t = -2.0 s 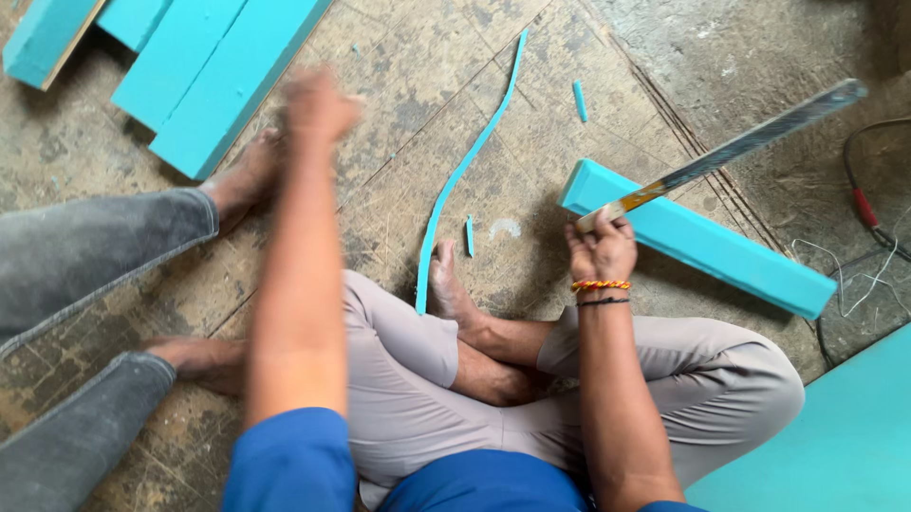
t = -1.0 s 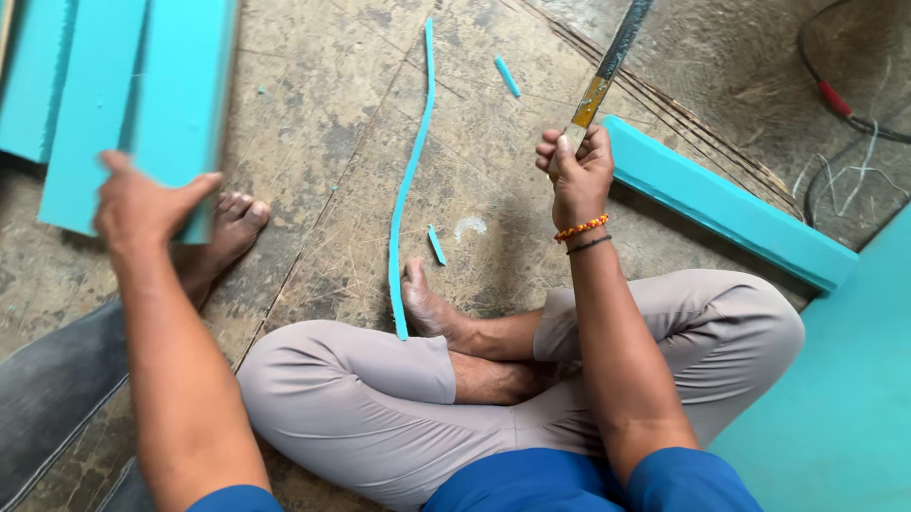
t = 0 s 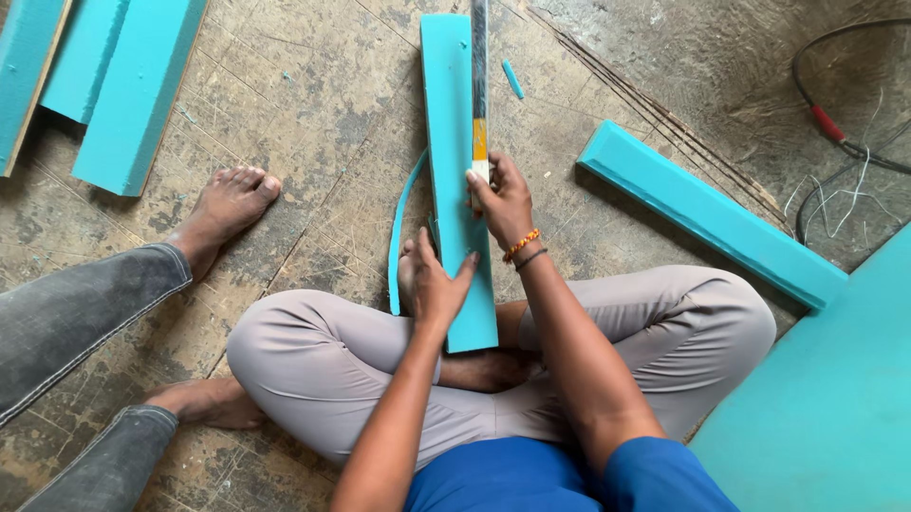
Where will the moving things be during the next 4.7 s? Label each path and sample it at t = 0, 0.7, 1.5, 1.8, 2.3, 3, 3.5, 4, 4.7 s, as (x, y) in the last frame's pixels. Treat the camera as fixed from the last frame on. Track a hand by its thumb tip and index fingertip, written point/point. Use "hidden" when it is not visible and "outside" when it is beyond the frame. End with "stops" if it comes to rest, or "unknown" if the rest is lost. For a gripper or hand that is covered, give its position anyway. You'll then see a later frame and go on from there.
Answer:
hacksaw blade knife with yellow and white handle: (480, 82) (429, 22) (427, 45) (421, 53) (420, 69) (443, 88) (435, 52) (425, 79) (425, 99)
long turquoise foam-padded board: (458, 182) (424, 154) (405, 155) (401, 156) (401, 163) (381, 149) (396, 134) (400, 118) (402, 131)
long thin turquoise foam strip: hidden hidden hidden hidden hidden hidden hidden (397, 42) (399, 74)
left hand: (472, 255)/(419, 230) (450, 248)/(428, 225) (443, 247)/(422, 224) (441, 244)/(421, 221) (440, 245)/(421, 221) (426, 240)/(434, 241) (414, 226)/(432, 235) (408, 224)/(425, 227) (411, 220)/(433, 224)
right hand: (470, 173)/(478, 159) (438, 79)/(445, 55) (437, 106)/(443, 80) (435, 115)/(445, 88) (434, 137)/(440, 112) (458, 160)/(467, 135) (450, 122)/(457, 98) (439, 159)/(453, 127) (443, 184)/(458, 153)

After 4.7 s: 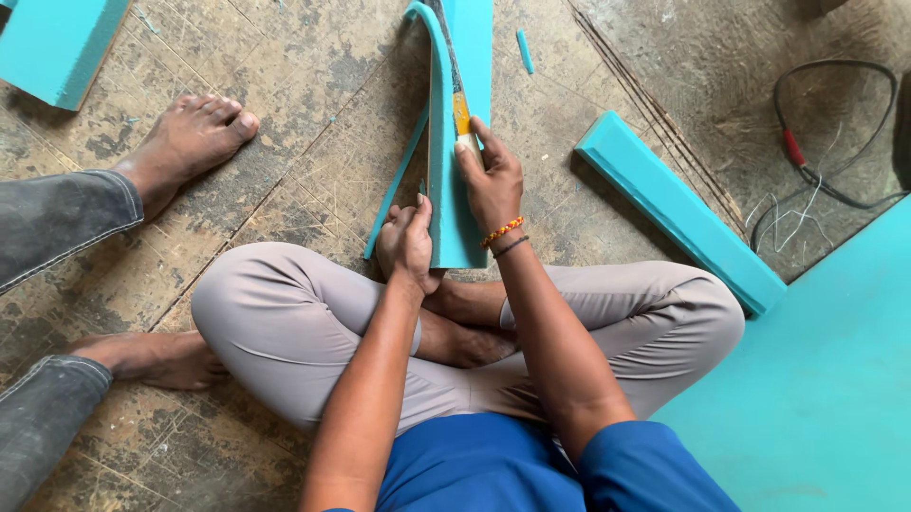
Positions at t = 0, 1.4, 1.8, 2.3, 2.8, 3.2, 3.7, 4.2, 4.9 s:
hacksaw blade knife with yellow and white handle: (454, 68) (461, 227) (469, 261) (618, 178) (499, 64) (555, 66) (618, 277) (558, 149) (498, 20)
long turquoise foam-padded board: (464, 97) (466, 99) (466, 106) (482, 103) (484, 87) (565, 88) (611, 241) (574, 143) (480, 177)
long thin turquoise foam strip: (434, 36) (420, 114) (432, 175) (431, 192) (428, 117) (430, 104) stops
left hand: (420, 195)/(442, 202) (425, 188)/(462, 187) (409, 186)/(455, 176) (416, 194)/(475, 181) (453, 200)/(444, 197) (397, 87)/(341, 12) (507, 224)/(514, 177) (520, 173)/(509, 163) (469, 205)/(448, 180)
right hand: (462, 161)/(479, 131) (470, 305)/(486, 267) (479, 355)/(495, 315) (567, 298)/(598, 265) (509, 180)/(508, 175) (615, 194)/(620, 170) (759, 261)/(729, 231) (822, 54)/(834, 34) (482, 110)/(506, 81)

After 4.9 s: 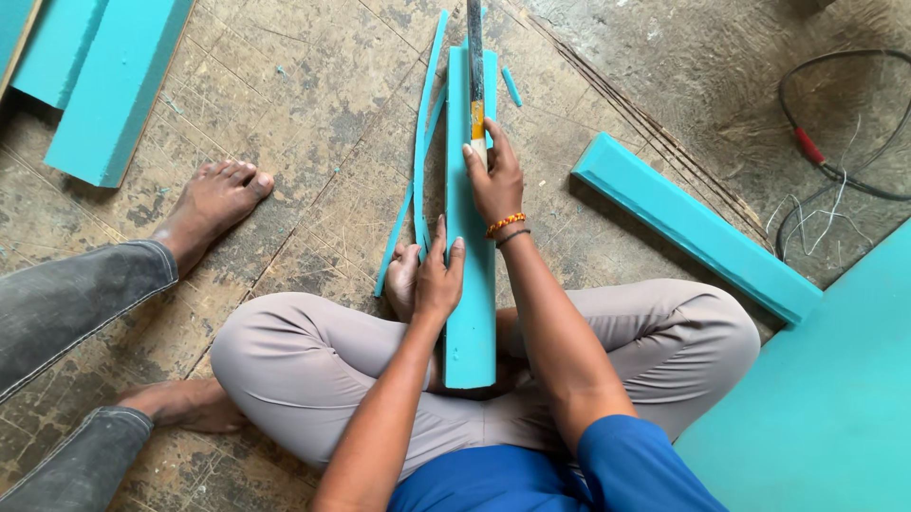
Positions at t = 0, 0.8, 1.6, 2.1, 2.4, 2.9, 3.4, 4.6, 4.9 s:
hacksaw blade knife with yellow and white handle: (475, 68) (465, 97) (471, 100) (466, 107) (463, 98) (475, 96) (464, 90) (459, 120) (456, 133)
long turquoise foam-padded board: (471, 213) (469, 211) (474, 216) (472, 213) (472, 209) (470, 172) (469, 167) (475, 151) (477, 152)
long thin turquoise foam strip: hidden hidden hidden hidden hidden hidden (433, 79) (426, 98) (391, 108)
left hand: (461, 242)/(442, 217) (450, 237)/(443, 217) (452, 239)/(448, 218) (452, 238)/(448, 217) (451, 237)/(447, 217) (425, 219)/(450, 205) (438, 255)/(480, 262) (440, 236)/(474, 240) (441, 233)/(477, 234)
right hand: (468, 150)/(489, 122) (467, 168)/(483, 139) (471, 171)/(486, 144) (470, 175)/(483, 149) (468, 170)/(483, 142) (479, 174)/(496, 148) (472, 160)/(488, 136) (469, 197)/(484, 169) (469, 212)/(485, 183)

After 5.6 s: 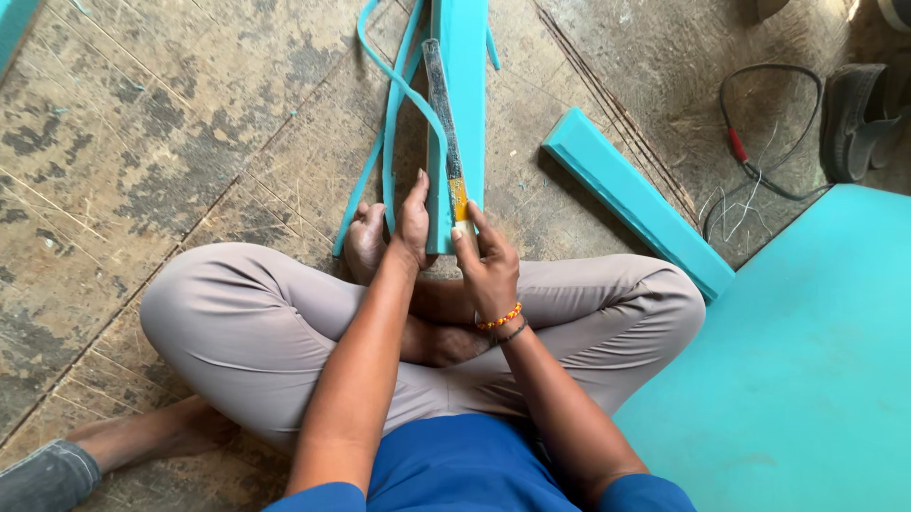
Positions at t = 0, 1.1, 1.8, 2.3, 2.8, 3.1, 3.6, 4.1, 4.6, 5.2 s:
hacksaw blade knife with yellow and white handle: (451, 149) (455, 183) (452, 207) (592, 103) (428, 97) (364, 136) (331, 95) (335, 114) (359, 133) (628, 5)
long turquoise foam-padded board: (461, 92) (462, 91) (468, 88) (463, 84) (508, 110) (487, 104) (491, 103) (491, 95) (502, 97) (547, 86)
long thin turquoise foam strip: (387, 71) (381, 102) (381, 110) (374, 111) (356, 87) stops
short turquoise foam offcut: hidden hidden hidden hidden hidden hidden (350, 163) (345, 157) (349, 189) (422, 245)
left hand: (420, 170)/(455, 172) (423, 171)/(455, 174) (429, 171)/(460, 175) (411, 163)/(459, 166) (325, 150)/(385, 121) (308, 135)/(361, 112) (310, 128)/(362, 111) (307, 121)/(362, 107) (297, 128)/(376, 104) (454, 216)/(469, 148)
right hand: (456, 220)/(470, 187) (460, 258)/(476, 225) (460, 289)/(475, 255) (545, 210)/(574, 175) (439, 209)/(459, 163) (405, 245)/(411, 201) (380, 197)/(384, 156) (396, 232)/(400, 189) (419, 250)/(428, 204) (572, 99)/(573, 95)

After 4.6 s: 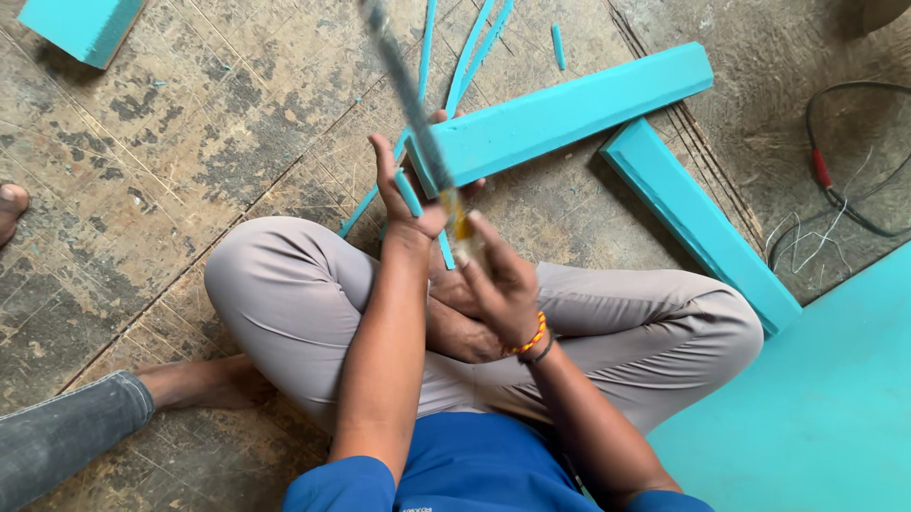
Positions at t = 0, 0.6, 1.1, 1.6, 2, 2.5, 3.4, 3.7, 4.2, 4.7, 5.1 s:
hacksaw blade knife with yellow and white handle: (424, 142) (709, 30) (441, 24) outside outside (504, 85) (394, 100) (389, 94) (391, 113) (390, 136) (716, 84)
long turquoise foam-padded board: (567, 117) (573, 104) (369, 81) (400, 139) (488, 110) (529, 104) (544, 102) (545, 103) (545, 108) (546, 102) (551, 95)
short turquoise foam offcut: (407, 193) (509, 266) (520, 247) (502, 211) (436, 211) (397, 204) hidden hidden hidden hidden (440, 222)
short turquoise foam offcut: hidden hidden hidden hidden hidden hidden (396, 154) (394, 156) (394, 153) (366, 119) (734, 64)
left hand: (367, 132)/(442, 115) (505, 229)/(527, 163) (507, 195)/(513, 172) (456, 156)/(483, 140) (386, 151)/(448, 123) (346, 128)/(410, 93) (365, 127)/(420, 105) (364, 128)/(419, 107) (366, 124)/(422, 106) (372, 127)/(425, 107) (451, 150)/(453, 106)
right hand: (467, 259)/(482, 215) (639, 122)/(640, 118) (510, 104)/(524, 94) (524, 86)/(531, 65) (567, 51)/(575, 39) (484, 202)/(491, 183) (437, 214)/(439, 171) (432, 206)/(434, 164) (439, 230)/(442, 186) (454, 266)/(463, 218) (600, 184)/(609, 177)

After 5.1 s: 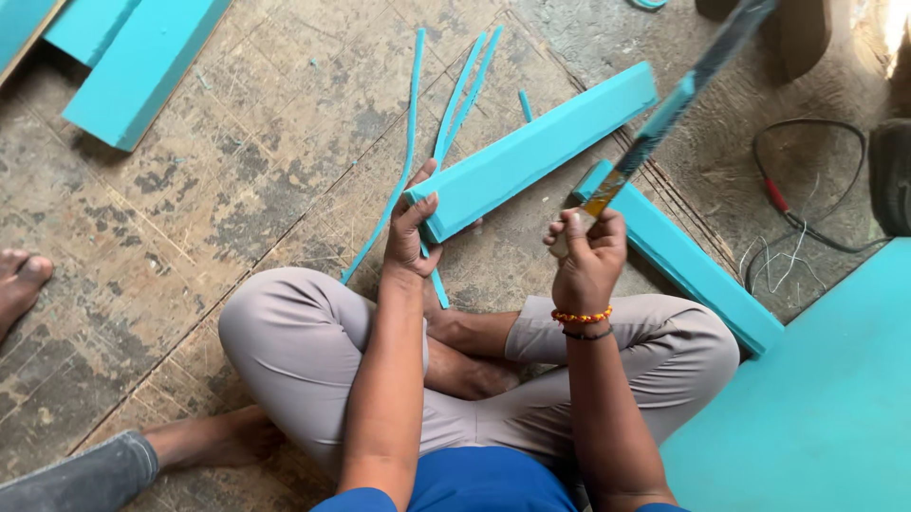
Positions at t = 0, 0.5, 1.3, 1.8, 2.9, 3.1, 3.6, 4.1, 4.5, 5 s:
hacksaw blade knife with yellow and white handle: (658, 125) (652, 132) (470, 182) (476, 130) (643, 140) (646, 134) (602, 113) (570, 56) (530, 67) (523, 50)
long turquoise foam-padded board: (534, 151) (699, 212) stops
long turquoise foam-padded board: (157, 50) (157, 50) (171, 30) (178, 49) (440, 21) (600, 139) (616, 177) (583, 150) (551, 140) (536, 135)
short turquoise foam offcut: (424, 250) (413, 159) (348, 114) (348, 114) hidden hidden hidden hidden hidden hidden
left hand: (437, 197)/(439, 161) (422, 151)/(395, 130) (179, 152)/(92, 117) (172, 159)/(75, 119) (370, 142)/(357, 134) (485, 254)/(458, 234) (481, 269)/(520, 270) (482, 264)/(523, 274) stops
right hand: (573, 217)/(581, 210) (589, 225)/(595, 217) (533, 185)/(518, 177) (527, 144)/(512, 134) (601, 213)/(601, 194) (610, 204)/(610, 184) (568, 199)/(576, 171) (546, 148)/(557, 125) (527, 138)/(539, 116) (520, 117)/(535, 97)

